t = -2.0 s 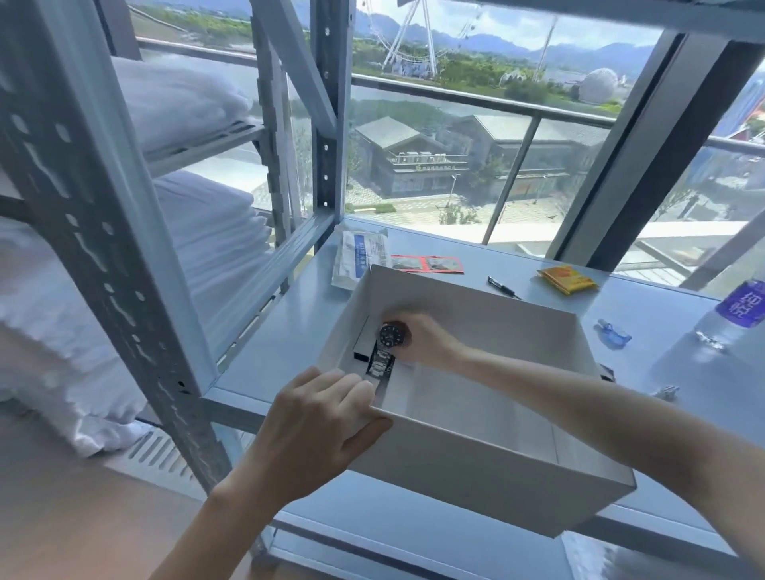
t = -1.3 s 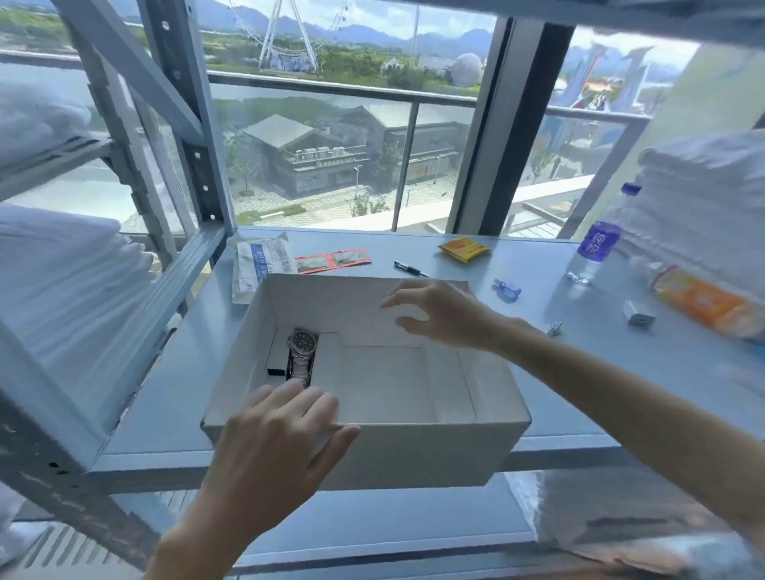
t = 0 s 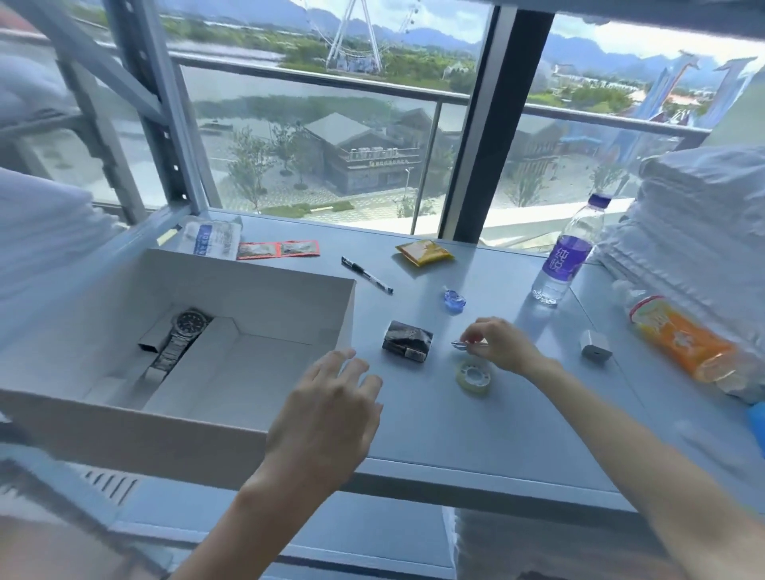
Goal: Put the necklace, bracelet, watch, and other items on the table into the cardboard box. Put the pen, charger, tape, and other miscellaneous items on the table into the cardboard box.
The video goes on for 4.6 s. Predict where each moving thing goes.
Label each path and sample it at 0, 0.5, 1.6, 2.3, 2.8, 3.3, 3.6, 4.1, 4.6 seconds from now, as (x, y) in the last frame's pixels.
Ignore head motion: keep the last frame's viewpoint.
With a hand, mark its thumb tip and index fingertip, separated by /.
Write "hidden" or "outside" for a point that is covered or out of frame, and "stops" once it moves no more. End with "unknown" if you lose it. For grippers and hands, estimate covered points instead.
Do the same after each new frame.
white cardboard box: (191, 359) (212, 368) (149, 380) (143, 364) (111, 351) (245, 376) (225, 353) stops
small silver chain: (464, 346) (303, 271) (125, 342) (161, 336) (161, 336) (161, 336) (161, 336) hidden hidden
small translucent case: (710, 445) (710, 445) (710, 445) (710, 445) (710, 445) (710, 445) (710, 445) (701, 445) (573, 374)
left hand: (372, 426)/(368, 405) (251, 432)/(224, 439) (4, 382)/(13, 302) (43, 332)/(69, 263) (69, 416)/(112, 444) (141, 459)/(129, 466) (295, 466)/(304, 425) (521, 510)/(522, 492) (446, 454)/(462, 429)
right hand: (468, 347)/(463, 343) (313, 279)/(305, 265) (140, 338)/(132, 334) (205, 318)/(194, 329) (248, 320)/(251, 328) (300, 357)/(303, 354) (440, 408)/(434, 400) (704, 451)/(689, 436) (559, 383)/(561, 379)

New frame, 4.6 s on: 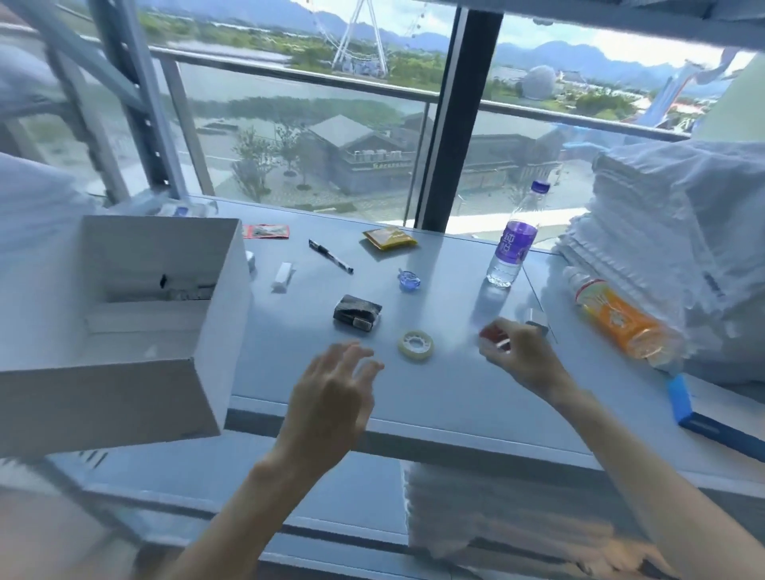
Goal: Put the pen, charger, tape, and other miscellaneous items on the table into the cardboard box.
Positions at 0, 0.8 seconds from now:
white cardboard box: (119, 335) (39, 320)
small translucent case: (497, 341) (79, 258)
left hand: (359, 397)/(374, 375) (58, 367)/(10, 382)
right hand: (479, 346)/(482, 343) (117, 276)/(120, 274)

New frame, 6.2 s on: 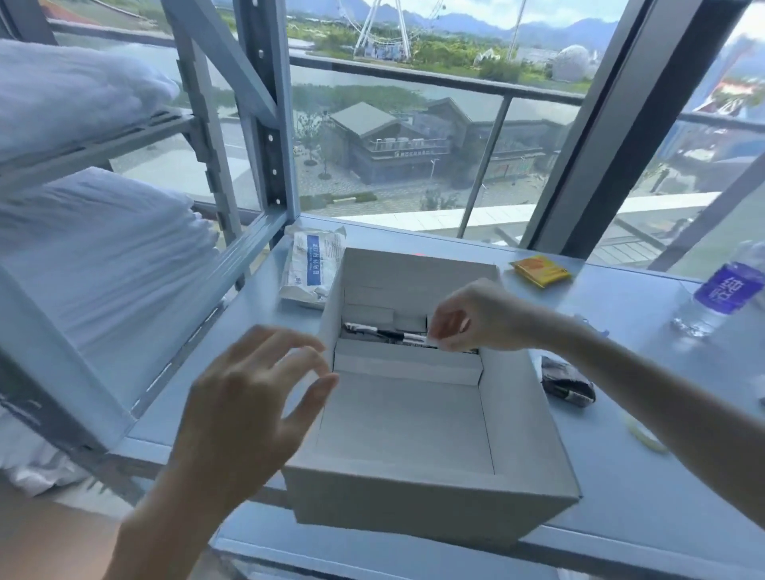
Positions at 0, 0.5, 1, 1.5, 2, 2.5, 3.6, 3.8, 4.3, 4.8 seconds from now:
white cardboard box: (424, 401) (414, 400) (418, 399) (416, 397) (412, 398) (405, 398) (467, 428) (454, 424) (433, 414) (450, 436)
black pen: (388, 334) (379, 387) (389, 387) (412, 387) (416, 383) (468, 409) stops
small white tube: hidden hidden hidden hidden hidden hidden hidden (360, 314) (359, 273) (418, 306)
left hand: (340, 367)/(326, 377) (322, 359)/(297, 410) (321, 360)/(299, 412) (320, 360)/(299, 415) (322, 362)/(299, 414) (336, 377)/(353, 375) (352, 330)/(360, 308) (335, 317)/(347, 308) (348, 286)/(349, 273) (424, 328)/(426, 308)
right hand: (443, 347)/(432, 343) (456, 363)/(453, 365) (406, 385)/(407, 382) (430, 380)/(415, 364) (438, 380)/(430, 369) (419, 449)/(431, 446) (474, 536)/(501, 523) (470, 534)/(497, 525) (479, 524)/(496, 492) (454, 365)/(460, 345)

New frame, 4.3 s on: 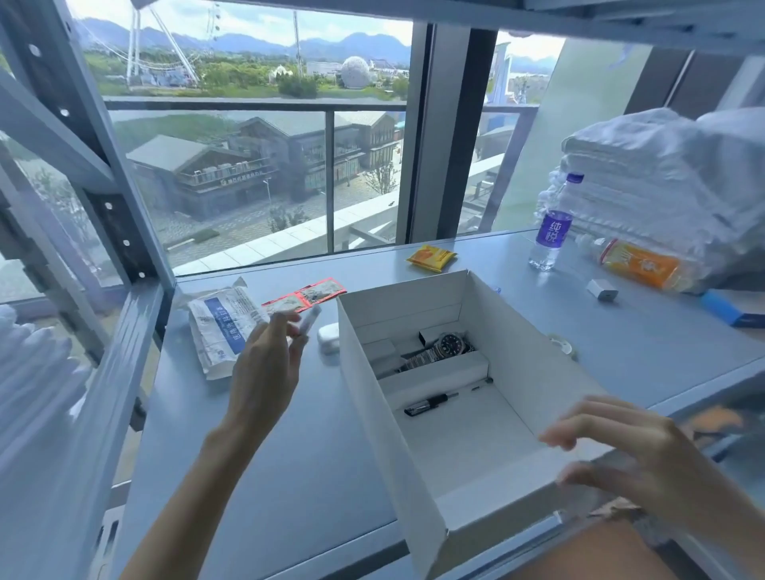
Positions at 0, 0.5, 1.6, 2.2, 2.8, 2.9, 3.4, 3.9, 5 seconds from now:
white cardboard box: (460, 413) (482, 423) (472, 407) (472, 403) (472, 403) (472, 403) (472, 403) (471, 406) (468, 410)
small white tube: (307, 319) (412, 329) (437, 407) stops
white earbuds case: (330, 337) (330, 337) (330, 337) (330, 337) (300, 306) (308, 296) (414, 330) (392, 400) (391, 402)
left hand: (302, 336)/(297, 324) (438, 345)/(432, 328) (396, 400)/(388, 345) (318, 349)/(318, 324) (302, 327)/(284, 292) (308, 323)/(290, 276) (423, 356)/(386, 280) (395, 380)/(353, 319) (392, 379)/(357, 317)
right hand: (550, 475)/(539, 445) (458, 364)/(452, 346) (469, 384)/(468, 375) (457, 385)/(466, 370) (466, 334)/(472, 331) (452, 327)/(455, 323) (439, 334)/(430, 316) (400, 396)/(389, 386) (403, 406)/(377, 376)

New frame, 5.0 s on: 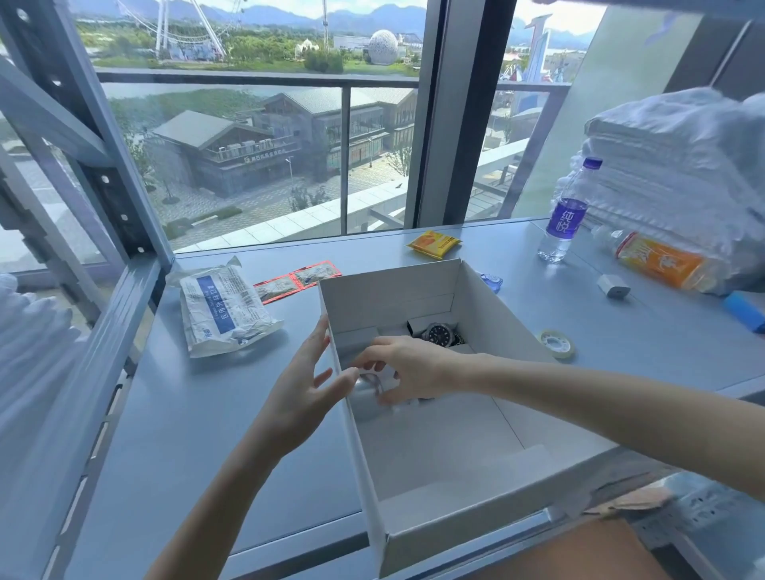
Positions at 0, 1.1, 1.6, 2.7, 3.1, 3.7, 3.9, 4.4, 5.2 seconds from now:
white cardboard box: (445, 407) (431, 407) (453, 420) (453, 404) (467, 407) (470, 406) (468, 402) (463, 404) (447, 400)
small blue bottle: (491, 282) (491, 282) (491, 282) (492, 293) (527, 259) (368, 421) (366, 421) (360, 424) (359, 421)
left hand: (356, 372)/(332, 305) (584, 511)/(587, 488) (630, 407)/(593, 390) (597, 409)/(562, 405) (550, 425)/(495, 476) (472, 484)/(438, 526) (468, 481)/(439, 522) (465, 483)/(439, 525) (632, 418)/(587, 397)
right hand: (379, 398)/(355, 365) (677, 437)/(647, 419) (623, 368)/(611, 364) (495, 302)/(484, 284) (538, 250)/(524, 245) (378, 400)/(373, 406) (370, 398)/(368, 406) (373, 406)/(360, 410) (615, 327)/(611, 319)

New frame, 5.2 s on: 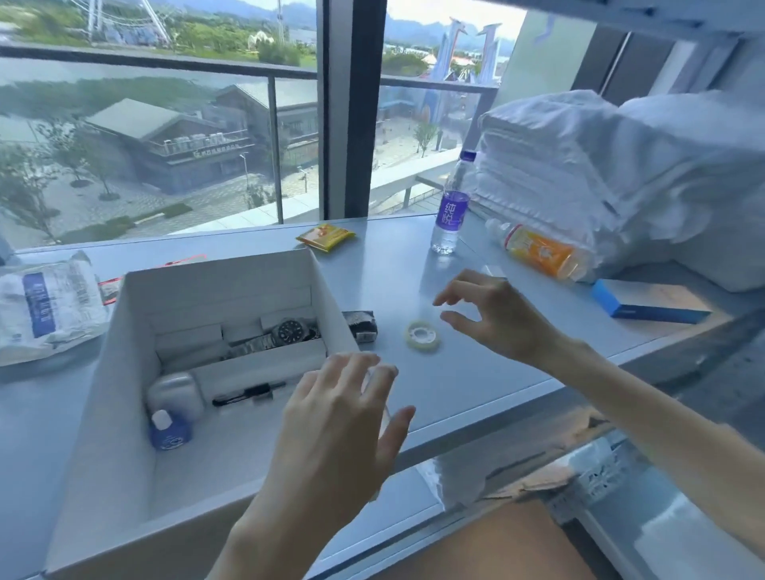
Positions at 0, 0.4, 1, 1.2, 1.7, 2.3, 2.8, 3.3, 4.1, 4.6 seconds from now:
white cardboard box: (221, 401) (221, 401) (221, 401) (221, 401) (221, 401) (255, 402) (251, 399) stops
white charger plug: (494, 273) (499, 281) (468, 294) (445, 286) (283, 323) (196, 346) (176, 354) stops
roll of clear tape: (422, 336) (422, 336) (422, 336) (422, 336) (422, 336) (422, 336) (422, 336) (422, 336) (319, 262) (218, 339)
left hand: (407, 407)/(386, 387) (426, 406)/(403, 393) (434, 394)/(413, 375) (436, 387)/(412, 373) (235, 448)/(212, 493) (229, 452)/(195, 508) (221, 447)/(189, 507) (379, 391)/(366, 381) (330, 382)/(302, 372) (252, 427)/(247, 435)
right hand: (442, 314)/(439, 306) (504, 292)/(494, 280) (479, 305)/(469, 286) (455, 303)/(435, 276) (293, 348)/(255, 321) (223, 347)/(203, 333) (210, 331)/(197, 328) (375, 285)/(368, 285) (319, 288)/(297, 248) (235, 355)/(218, 331)

